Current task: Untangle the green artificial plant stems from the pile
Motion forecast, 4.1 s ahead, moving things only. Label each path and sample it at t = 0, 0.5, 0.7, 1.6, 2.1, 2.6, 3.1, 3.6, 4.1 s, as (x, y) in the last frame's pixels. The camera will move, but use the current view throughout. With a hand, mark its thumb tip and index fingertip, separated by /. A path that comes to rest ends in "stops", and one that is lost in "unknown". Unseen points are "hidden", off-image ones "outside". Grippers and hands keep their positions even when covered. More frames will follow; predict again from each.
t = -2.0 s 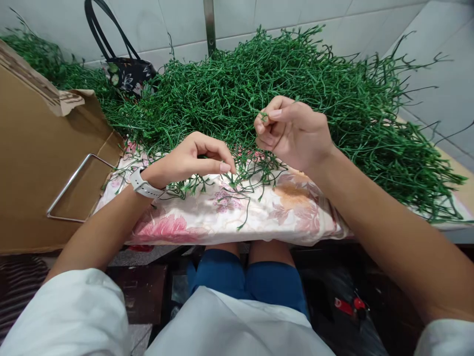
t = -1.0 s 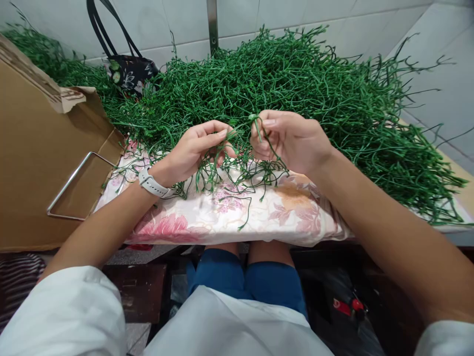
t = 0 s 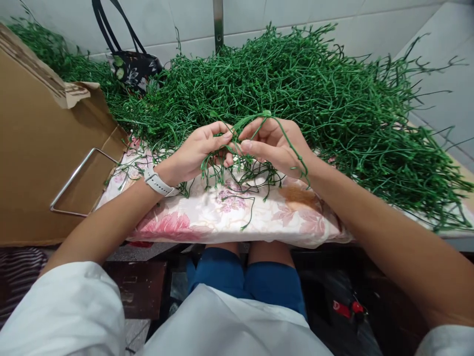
green artificial plant stem: (252, 118) (256, 118) (257, 122) (262, 122) (257, 115) (253, 118) (257, 123) (265, 109) (233, 104)
left hand: (245, 131)/(231, 137) (253, 138)/(236, 149) (251, 139)/(234, 150) (255, 148)/(229, 162) (251, 133)/(231, 159) (253, 136)/(230, 161) (262, 140)/(235, 163) (244, 129)/(227, 158) (225, 115)/(222, 139)
right hand: (237, 144)/(245, 144) (233, 153)/(243, 140) (235, 149)/(244, 143) (241, 146)/(254, 149) (248, 127)/(258, 139) (250, 119)/(263, 131) (250, 117)/(270, 129) (307, 82)/(319, 88) (282, 102)/(286, 115)

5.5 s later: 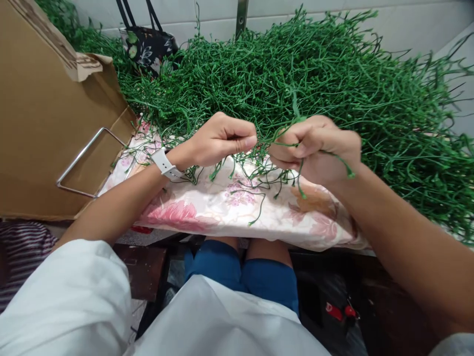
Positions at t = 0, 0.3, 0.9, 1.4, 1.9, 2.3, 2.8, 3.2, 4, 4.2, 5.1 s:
green artificial plant stem: hidden (268, 65) (250, 85) (272, 79) (282, 89) (283, 87) (261, 89) (268, 89) (276, 102) (278, 105) (263, 78)
left hand: (264, 133)/(232, 145) (241, 75)/(232, 107) (258, 110)/(254, 121) (274, 104)/(274, 112) (269, 132)/(264, 118) (267, 129)/(269, 118) (262, 120)/(261, 110) (272, 124)/(264, 117) (271, 140)/(260, 130) (268, 147)/(259, 132) (260, 125)/(254, 108)

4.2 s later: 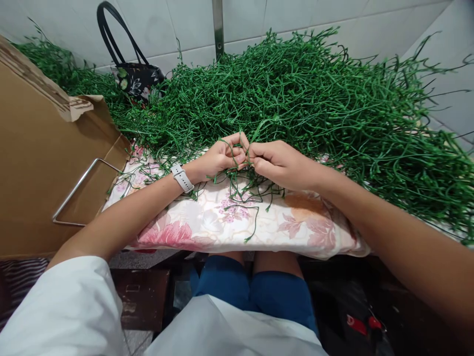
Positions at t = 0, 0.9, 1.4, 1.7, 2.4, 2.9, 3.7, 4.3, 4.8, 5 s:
green artificial plant stem: (257, 129) (239, 107) (250, 113) (250, 118) (238, 112) (241, 112) (237, 113) (234, 110) (265, 101) (266, 103)
left hand: (254, 167)/(244, 153) (244, 147)/(236, 132) (253, 161)/(246, 142) (252, 172)/(247, 153) (250, 158)/(242, 142) (254, 156)/(246, 144) (247, 162)/(240, 144) (250, 152)/(240, 138) (261, 155)/(244, 156) (261, 155)/(245, 161)
right hand: (253, 163)/(261, 168) (293, 93)/(305, 101) (245, 159)/(249, 163) (245, 168)/(255, 170) (285, 100)/(304, 96) (243, 162)/(250, 167) (261, 132)/(269, 142) (250, 153)/(252, 157) (252, 155)/(258, 159) (254, 158)/(263, 162)

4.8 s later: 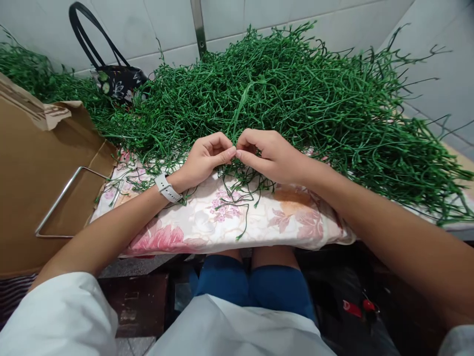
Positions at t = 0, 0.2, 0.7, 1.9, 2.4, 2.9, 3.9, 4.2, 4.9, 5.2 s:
green artificial plant stem: (244, 100) (245, 101) (211, 101) (209, 76) outside outside (218, 66) (223, 70) (201, 84) (195, 88)
left hand: (244, 154)/(229, 156) (244, 154)/(230, 160) (211, 120)/(206, 131) (205, 110)/(191, 113) (96, 50)/(91, 58) (148, 75)/(139, 75) (182, 89)/(177, 99) (183, 93)/(179, 101) (145, 77)/(146, 75) (138, 72)/(136, 85)
right hand: (237, 154)/(244, 158) (239, 157)/(248, 160) (256, 114)/(269, 125) (240, 142)/(243, 140) (243, 147)/(238, 129) (242, 150)/(237, 136) (275, 84)/(244, 126) (250, 113)/(270, 110) (248, 124)/(247, 130) (244, 130)/(250, 128)

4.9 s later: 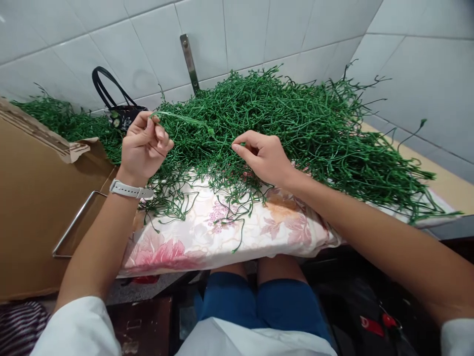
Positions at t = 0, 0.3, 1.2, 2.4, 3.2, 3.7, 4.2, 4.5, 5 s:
green artificial plant stem: (194, 122) (189, 126) (183, 123) (210, 99) (216, 120) (330, 80) hidden hidden hidden
left hand: (152, 119)/(153, 121) (148, 121)/(146, 128) (146, 124)/(144, 123) (180, 136)/(178, 140) (184, 133)/(182, 140) (198, 140)/(204, 143) (223, 170)/(219, 173) (222, 169)/(218, 174) (175, 135)/(172, 143)
right hand: (234, 147)/(234, 152) (232, 152)/(236, 150) (230, 157)/(249, 154) (248, 117)/(248, 118) (238, 123)/(231, 137) (372, 15)/(305, 101) unknown

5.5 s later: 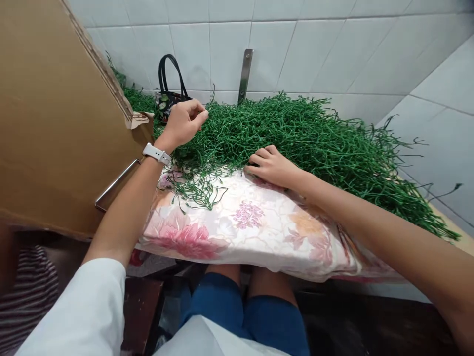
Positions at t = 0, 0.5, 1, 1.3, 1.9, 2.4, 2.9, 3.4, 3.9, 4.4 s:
green artificial plant stem: hidden hidden hidden hidden (206, 151) (212, 134) (208, 115) (227, 140) (192, 90) (182, 91)
clump of loose green strands: (199, 189) (199, 189) (200, 176) (225, 164) hidden hidden hidden hidden hidden hidden
left hand: (206, 115)/(204, 120) (192, 95)/(189, 108) (194, 100)/(189, 112) (195, 102)/(190, 112) (208, 159)/(209, 154) (216, 130)/(210, 133) (197, 100)/(186, 101) (230, 124)/(222, 127) (181, 81)/(171, 92) (177, 94)/(166, 93)
right hand: (252, 169)/(248, 170) (248, 167)/(251, 172) (220, 181)/(219, 180) (241, 159)/(237, 158) (221, 179)/(218, 171) (245, 166)/(242, 165) (249, 153)/(250, 157) (224, 177)/(220, 165) (236, 179)/(228, 176) (261, 122)/(246, 147)

